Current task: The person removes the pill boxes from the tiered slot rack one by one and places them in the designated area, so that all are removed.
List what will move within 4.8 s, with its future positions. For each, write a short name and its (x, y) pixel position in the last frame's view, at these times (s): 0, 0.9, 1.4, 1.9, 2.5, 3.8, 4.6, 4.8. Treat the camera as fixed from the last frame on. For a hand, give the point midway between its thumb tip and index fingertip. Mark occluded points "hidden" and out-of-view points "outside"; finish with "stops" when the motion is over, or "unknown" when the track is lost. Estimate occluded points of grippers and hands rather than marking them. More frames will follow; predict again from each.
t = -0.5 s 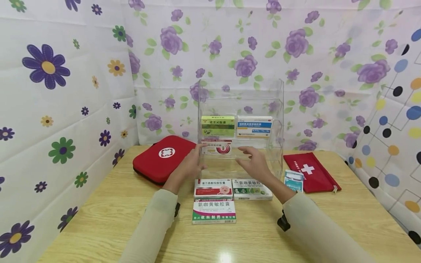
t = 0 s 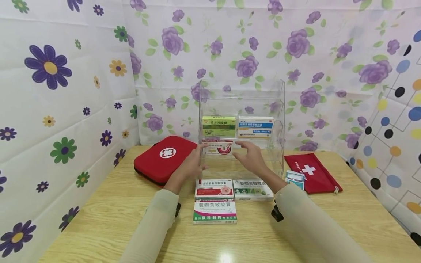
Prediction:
white pill box with red swirl: (218, 148) (218, 148) (218, 148) (221, 142) (229, 141) (246, 178) (254, 201) (257, 205)
right hand: (231, 147) (226, 147) (226, 146) (232, 139) (240, 138) (258, 172) (265, 193) (267, 194)

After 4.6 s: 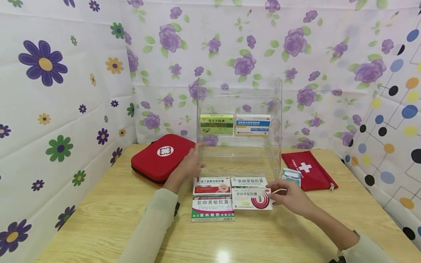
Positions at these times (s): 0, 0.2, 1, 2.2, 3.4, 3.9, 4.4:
right hand: (263, 190) (265, 191) (264, 199) (260, 206) (261, 175) (259, 146) (261, 129)

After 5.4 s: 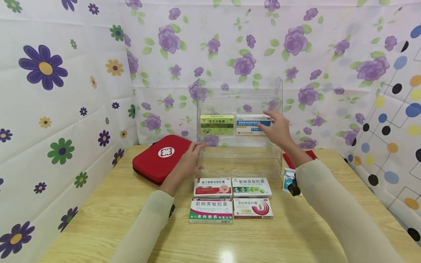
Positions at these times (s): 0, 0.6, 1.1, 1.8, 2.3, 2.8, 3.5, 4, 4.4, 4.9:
blue and white pill box: (254, 125) (254, 125) (254, 125) (255, 117) (256, 119) (253, 136) (241, 159) (233, 180) (226, 201) (219, 223)
right hand: (257, 118) (258, 120) (259, 120) (263, 113) (265, 116) (263, 133) (253, 155) (245, 172) (238, 189) (231, 208)

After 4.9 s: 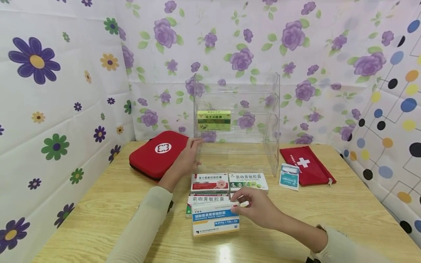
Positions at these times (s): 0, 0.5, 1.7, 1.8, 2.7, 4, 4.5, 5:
blue and white pill box: (216, 218) (214, 227) (210, 230) (210, 230) (207, 232) (208, 227) stops
right hand: (228, 204) (226, 212) (221, 225) (220, 227) (222, 232) (224, 225) stops

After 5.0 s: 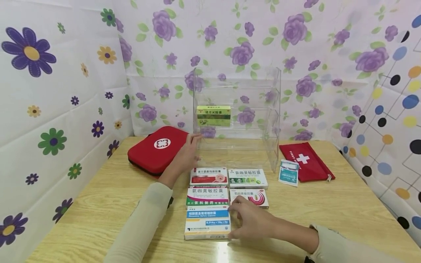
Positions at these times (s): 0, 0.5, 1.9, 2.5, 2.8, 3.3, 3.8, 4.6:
right hand: (224, 221) (219, 215) (218, 221) (223, 163) (226, 146) (226, 126) (226, 113) (222, 112)

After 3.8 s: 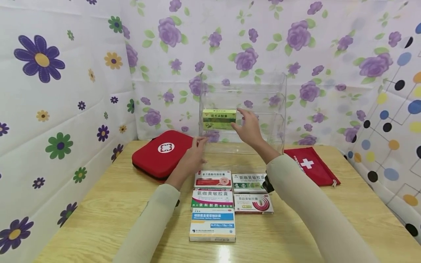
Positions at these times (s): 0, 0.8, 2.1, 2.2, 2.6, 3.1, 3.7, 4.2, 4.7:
yellow-green pill box: (219, 119) (219, 119) (234, 120) (235, 124) (239, 147) (250, 178) (260, 214) (260, 222) (259, 225)
right hand: (230, 117) (226, 117) (244, 117) (245, 122) (251, 143) (263, 171) (271, 202) (270, 209) (270, 212)

